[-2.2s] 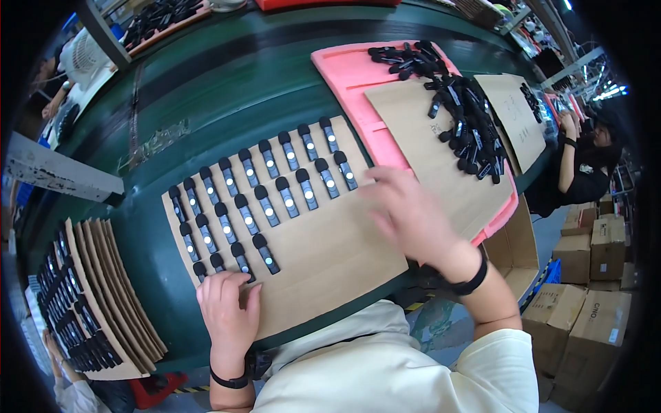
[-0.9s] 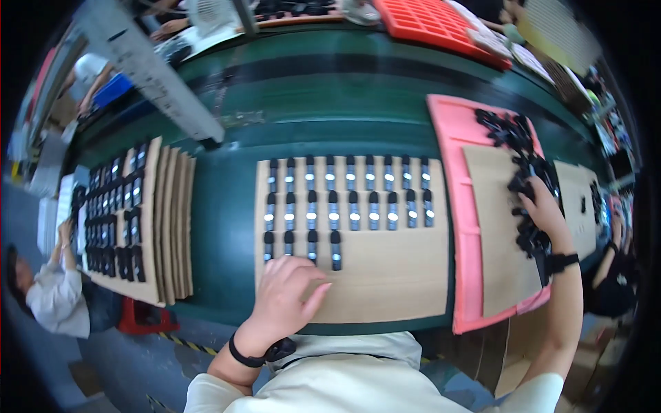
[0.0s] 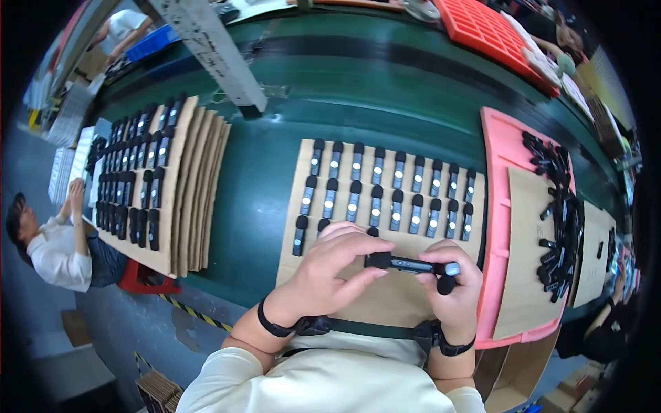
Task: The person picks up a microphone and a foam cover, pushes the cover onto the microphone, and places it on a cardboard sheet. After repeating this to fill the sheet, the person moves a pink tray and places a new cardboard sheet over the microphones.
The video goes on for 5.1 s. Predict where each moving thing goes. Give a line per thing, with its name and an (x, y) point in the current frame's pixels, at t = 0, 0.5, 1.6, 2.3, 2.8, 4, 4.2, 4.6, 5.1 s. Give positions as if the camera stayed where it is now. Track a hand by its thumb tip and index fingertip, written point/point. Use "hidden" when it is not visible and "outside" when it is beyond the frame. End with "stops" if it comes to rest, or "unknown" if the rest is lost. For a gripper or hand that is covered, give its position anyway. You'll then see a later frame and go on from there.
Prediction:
black clip-on microphone: (401, 264) (399, 268) (394, 270) (400, 259) (395, 252) stops
black clip-on microphone: (446, 283) (442, 290) (433, 291) (403, 291) (395, 285) (397, 278) (395, 278) (391, 281) (387, 283)
black clip-on microphone: (450, 269) (444, 274) (437, 275) hidden hidden (439, 290) (437, 297) stops
left hand: (383, 275)/(388, 249) (384, 281)/(386, 257) (386, 276)/(388, 261) (371, 267)/(383, 243) (369, 268)/(384, 244) (386, 285)/(383, 262) (386, 288)/(384, 262) (389, 292)/(388, 266) (386, 288)/(386, 272)
right hand: (413, 272)/(425, 257) (404, 279)/(416, 260) (399, 281)/(411, 260) (404, 284)/(404, 263) (400, 285)/(398, 259) (399, 294)/(409, 266) (398, 294)/(410, 269) stops

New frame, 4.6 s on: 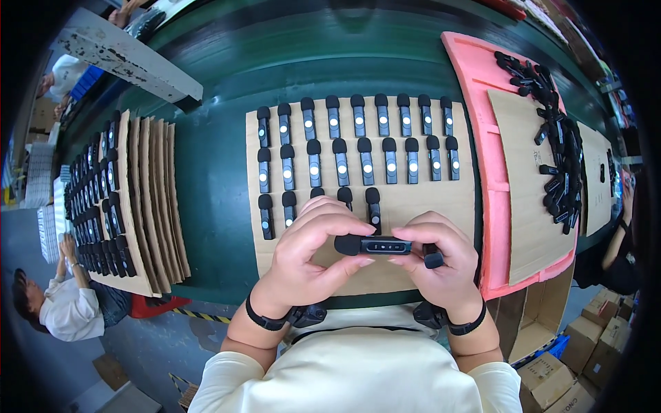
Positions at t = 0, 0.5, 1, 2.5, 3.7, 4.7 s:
black clip-on microphone: (373, 246) (369, 250) (370, 249) (397, 208) stops
black clip-on microphone: (433, 256) (429, 259) (424, 254) (428, 237) (384, 244) (395, 241)
left hand: (372, 259)/(364, 230) (369, 256)/(363, 238) (370, 258)/(365, 238) (374, 245)/(373, 225) (375, 254)/(374, 230) (377, 253)/(377, 231)
right hand: (384, 259)/(394, 232) (381, 259)/(389, 234) (381, 257)/(389, 231) (406, 245)/(406, 224) (387, 255)/(396, 229) (398, 249)/(407, 232)

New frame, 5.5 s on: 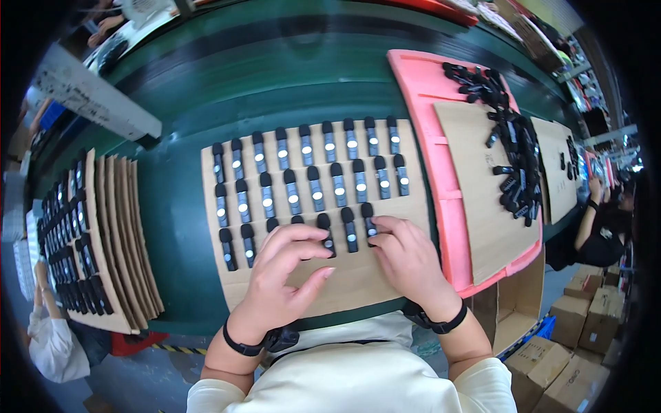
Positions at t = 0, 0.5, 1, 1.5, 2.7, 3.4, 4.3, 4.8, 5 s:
black clip-on microphone: (493, 137) (493, 137) (460, 161) (348, 267) (339, 271) (340, 269) (392, 221) stops
left hand: (328, 273)/(325, 255) (319, 268)/(317, 255) (316, 265)/(314, 252) (332, 277)/(330, 251) (332, 277)/(329, 258) (336, 275)/(330, 255) (344, 263)/(340, 252) (345, 259)/(341, 249) (346, 258)/(341, 249)
right hand: (381, 250)/(378, 240) (486, 173)/(482, 154) (456, 171)/(461, 159) (345, 279)/(354, 256) unknown

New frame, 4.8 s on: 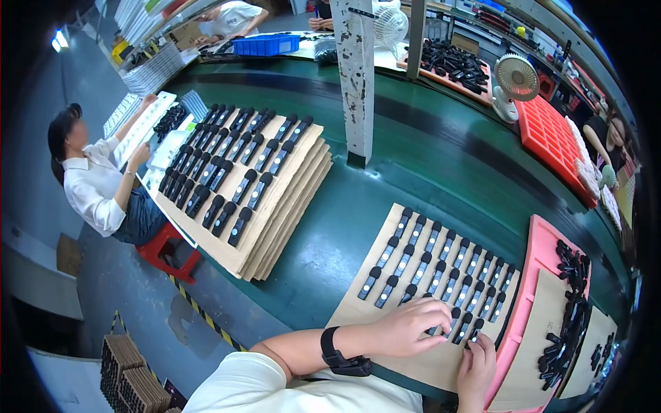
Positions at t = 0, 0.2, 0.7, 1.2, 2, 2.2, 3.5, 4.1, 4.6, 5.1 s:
pile of black microphones: (570, 318) (570, 318) (570, 318) (570, 318) (577, 304) (571, 305) (561, 334) (563, 323) (568, 309) (563, 306)
left hand: (440, 340)/(444, 332) (441, 339)/(444, 332) (441, 330)/(445, 326) (430, 322)/(437, 319) (417, 355)/(425, 350) (444, 385)/(455, 377) (518, 375)/(515, 361) (518, 372)/(536, 332) (520, 364)/(547, 318) (512, 354)/(552, 303)
right hand: (468, 353)/(472, 345) (469, 356)/(475, 347) (476, 366)/(483, 355) (510, 377)/(522, 364) (562, 287)/(567, 264) (562, 267)/(564, 244) (554, 331)/(564, 305) (554, 340)/(566, 311) (546, 351)/(555, 330) (539, 346)/(549, 330)

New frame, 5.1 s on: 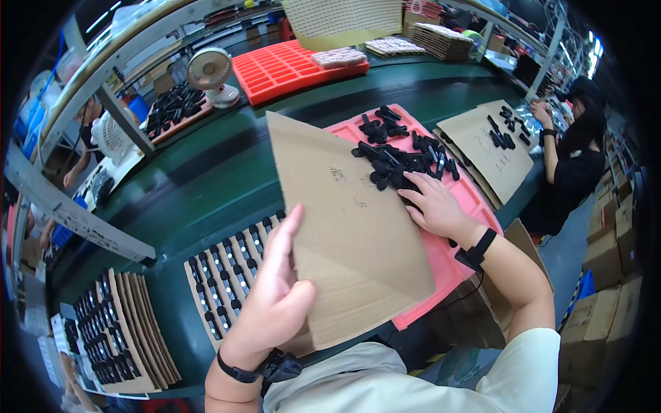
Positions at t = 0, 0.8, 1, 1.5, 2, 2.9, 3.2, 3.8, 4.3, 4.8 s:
black clip-on microphone: hidden hidden hidden hidden (428, 271) (428, 271) (428, 271) (428, 271) (428, 271) (411, 264)
cardboard sheet with handwriting: (346, 232) (290, 234) (311, 222) (310, 188) (276, 122) hidden outside hidden hidden hidden
pile of black microphones: (403, 160) (417, 169) stops
left hand: (302, 287)/(300, 210) (222, 312)/(205, 247) unknown
right hand: (412, 209)/(403, 192) (412, 192)/(408, 181) (413, 180)/(396, 183) (456, 186)/(433, 162) (473, 170)/(446, 152) unknown

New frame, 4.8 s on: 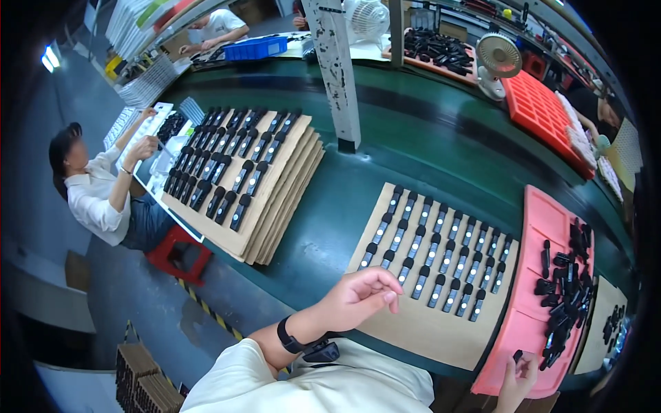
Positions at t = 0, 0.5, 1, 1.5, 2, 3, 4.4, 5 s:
black clip-on microphone: (518, 357) (437, 309) (430, 316) (431, 326) (436, 322) (485, 312) (488, 304) (488, 304)
handful of black microphones: (545, 271) (545, 271) (545, 271) (545, 271) (545, 271) (545, 271) (545, 269) (518, 295)
left hand: (391, 296)/(399, 293) (419, 313)/(432, 290) (415, 325)/(426, 308) (416, 331)/(429, 317) (422, 330)/(435, 311) (390, 347)/(409, 340) (388, 345)/(411, 340) (406, 338)/(429, 318)
right hand: (506, 368)/(515, 359) (428, 322)/(442, 310) (423, 330)/(438, 313) (427, 335)/(441, 322) (432, 330)/(443, 317) (479, 334)/(483, 322) (544, 271)/(552, 259) (525, 295)/(519, 285)

